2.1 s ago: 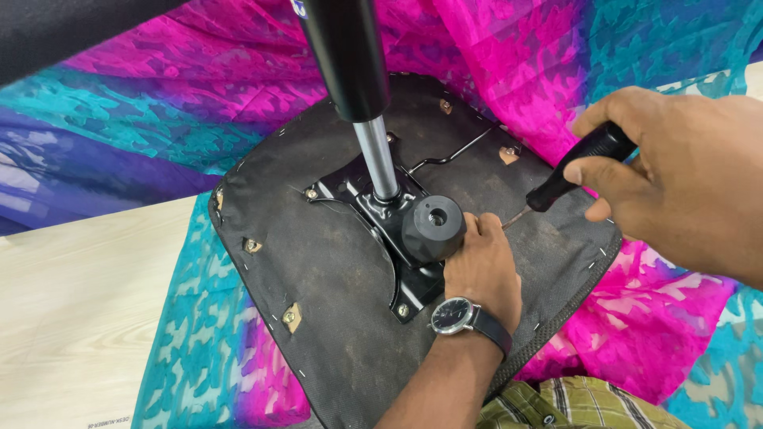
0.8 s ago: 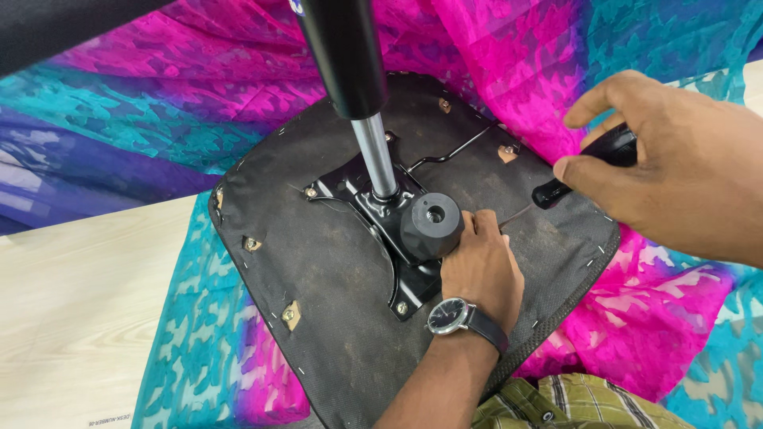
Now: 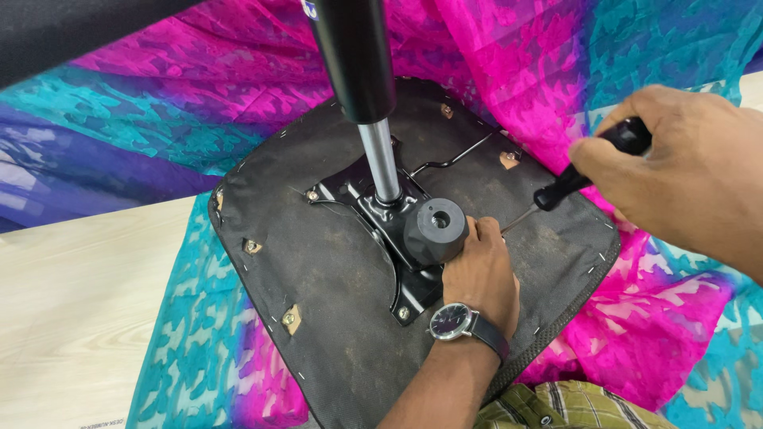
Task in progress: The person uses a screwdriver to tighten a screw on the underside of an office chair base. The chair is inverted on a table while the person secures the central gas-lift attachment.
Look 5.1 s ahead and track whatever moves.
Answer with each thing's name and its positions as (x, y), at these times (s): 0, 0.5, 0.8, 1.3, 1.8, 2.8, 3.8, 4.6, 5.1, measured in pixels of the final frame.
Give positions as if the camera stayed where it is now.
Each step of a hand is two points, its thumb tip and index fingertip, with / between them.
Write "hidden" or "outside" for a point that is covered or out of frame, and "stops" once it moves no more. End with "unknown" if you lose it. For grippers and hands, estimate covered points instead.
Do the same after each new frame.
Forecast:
black-handled screwdriver: (559, 191) (557, 192) (559, 195) (555, 187) (553, 190) (545, 196) (562, 188) (554, 186) (550, 183)
left hand: (499, 264)/(490, 235) (506, 276)/(487, 239) (492, 266)/(486, 236) (498, 270)/(488, 238) (497, 258)/(495, 223) (495, 260)/(494, 234) (503, 253)/(500, 235) (505, 237)/(499, 236) (498, 260)/(494, 224)
right hand: (587, 151)/(614, 158) (574, 152)/(640, 190) (576, 177)/(611, 144) (566, 149)/(628, 204) (582, 184)/(583, 146) (581, 182)/(594, 141) (604, 160)/(616, 124) (592, 162)/(609, 123) (551, 154)/(607, 174)

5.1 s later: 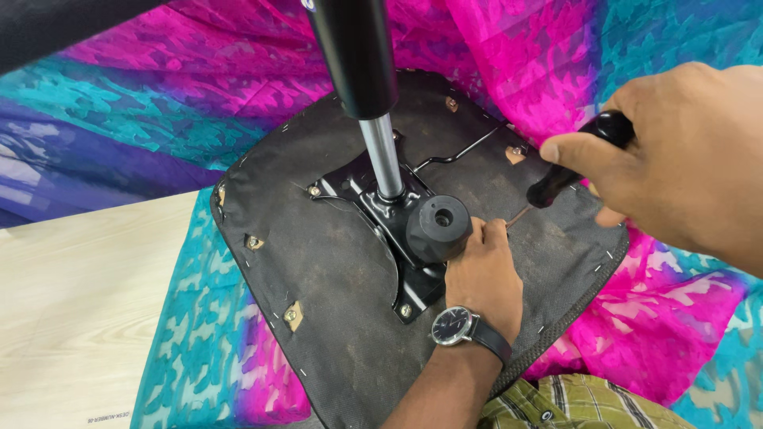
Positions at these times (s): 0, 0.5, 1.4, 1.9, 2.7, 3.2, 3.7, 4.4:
black-handled screwdriver: (553, 184) (557, 179) (550, 189) (557, 191) (559, 194) (553, 195) (559, 199) (557, 199)
right hand: (555, 154)/(613, 175) (589, 172)/(593, 126) (587, 176)/(580, 134) (564, 144)/(616, 191) (566, 146)/(626, 193) (583, 191)/(589, 144) (572, 172)/(614, 157) (552, 158)/(625, 204)

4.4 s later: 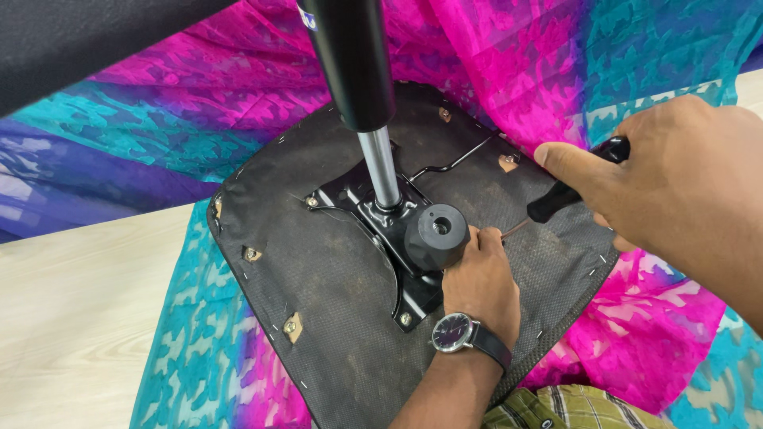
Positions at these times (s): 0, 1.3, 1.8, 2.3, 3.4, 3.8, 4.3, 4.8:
right hand: (547, 162)/(619, 205) (588, 189)/(587, 140) (570, 170)/(640, 196) (562, 191)/(600, 170) (534, 178)/(622, 193) (584, 210)/(578, 158) (555, 186)/(596, 204) (581, 189)/(609, 144)

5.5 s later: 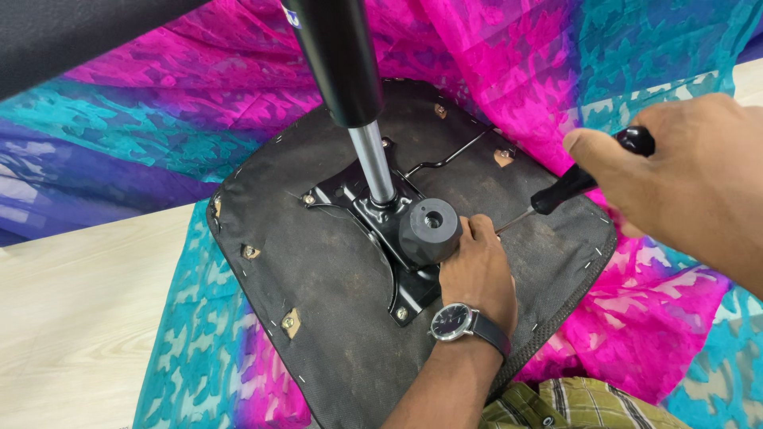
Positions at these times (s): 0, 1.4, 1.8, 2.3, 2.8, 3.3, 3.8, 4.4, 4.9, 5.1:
black-handled screwdriver: (556, 194) (545, 192) (547, 196) (545, 190) (556, 187) (546, 191) (542, 191) (533, 203) (541, 200) (530, 198)
left hand: (493, 266)/(480, 232) (498, 267)/(486, 234) (492, 266)/(485, 242) (496, 264)/(488, 236) (495, 257)/(489, 225) (492, 266)/(483, 235) (495, 252)/(485, 230) (508, 240)/(484, 231) (499, 237)/(483, 231) (499, 242)/(486, 233)
right hand: (581, 148)/(643, 186) (573, 187)/(584, 151) (551, 161)/(620, 195) (569, 173)/(587, 149) (573, 170)/(584, 111) (549, 151)/(607, 194) (565, 191)/(561, 147) (552, 168)/(603, 215) (574, 200)/(573, 161) (550, 190)/(591, 169)

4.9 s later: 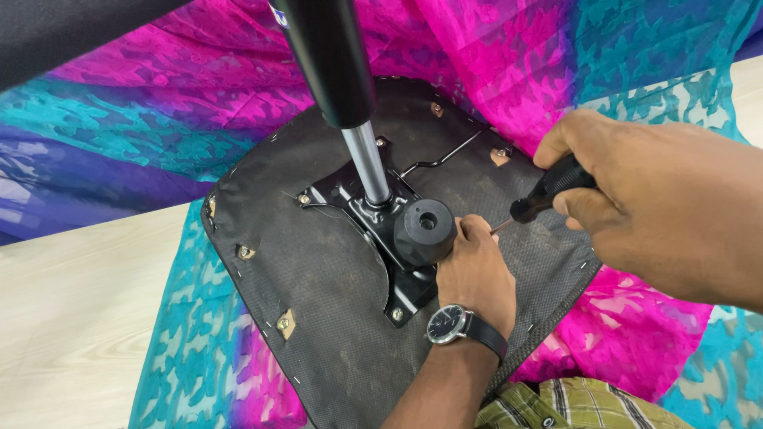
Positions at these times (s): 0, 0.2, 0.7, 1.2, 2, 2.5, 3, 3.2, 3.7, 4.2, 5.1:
black-handled screwdriver: (535, 201) (525, 199) (530, 199) (519, 190) (544, 198) (516, 199) (546, 197) (532, 196) (544, 199) (521, 209) (530, 193)
left hand: (494, 238)/(479, 232) (494, 243)/(481, 233) (496, 238)/(481, 233) (493, 257)/(483, 233) (495, 264)/(483, 237) (499, 242)/(484, 234) (493, 258)/(488, 233) stops
right hand: (568, 201)/(568, 162) (545, 191)/(586, 171) (551, 167)/(601, 208) (556, 206)/(575, 143) (553, 184)/(572, 138) (512, 166)/(581, 180) (577, 193)/(580, 150) (559, 186)/(559, 147) (569, 149)/(622, 207) (537, 223)/(524, 181) (544, 192)/(530, 140)

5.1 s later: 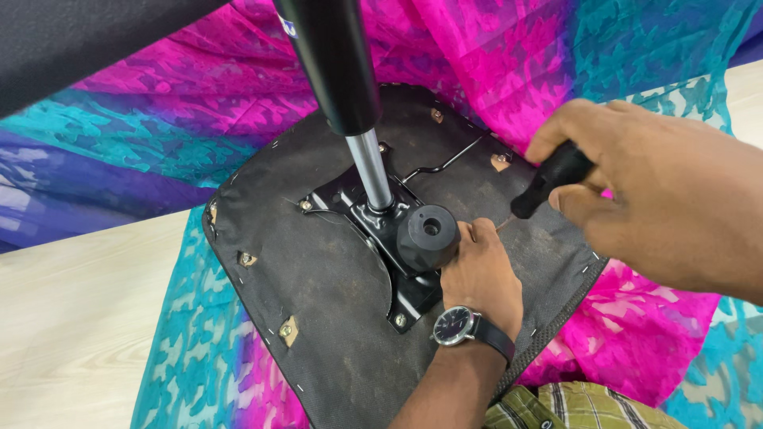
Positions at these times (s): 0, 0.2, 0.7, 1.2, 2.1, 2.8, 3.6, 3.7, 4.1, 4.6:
black-handled screwdriver: (534, 195) (518, 201) (543, 198) (521, 199) (527, 208) (540, 213) (520, 212) (520, 211) (536, 205) (529, 208)
left hand: (497, 266)/(486, 237) (496, 255)/(489, 224) (495, 263)/(484, 233) (496, 262)/(481, 229) (503, 277)/(488, 240) (496, 243)/(479, 237) (494, 258)/(481, 234) (492, 260)/(480, 235) (497, 258)/(482, 242) (495, 272)/(487, 241)
right hand: (549, 194)/(534, 143) (548, 200)/(548, 171) (585, 177)/(615, 197) (557, 199)/(544, 160) (533, 217)/(533, 174) (562, 195)/(584, 210) (521, 196)/(593, 214) (524, 186)/(605, 240) (531, 177)/(587, 207) (547, 190)/(576, 167)

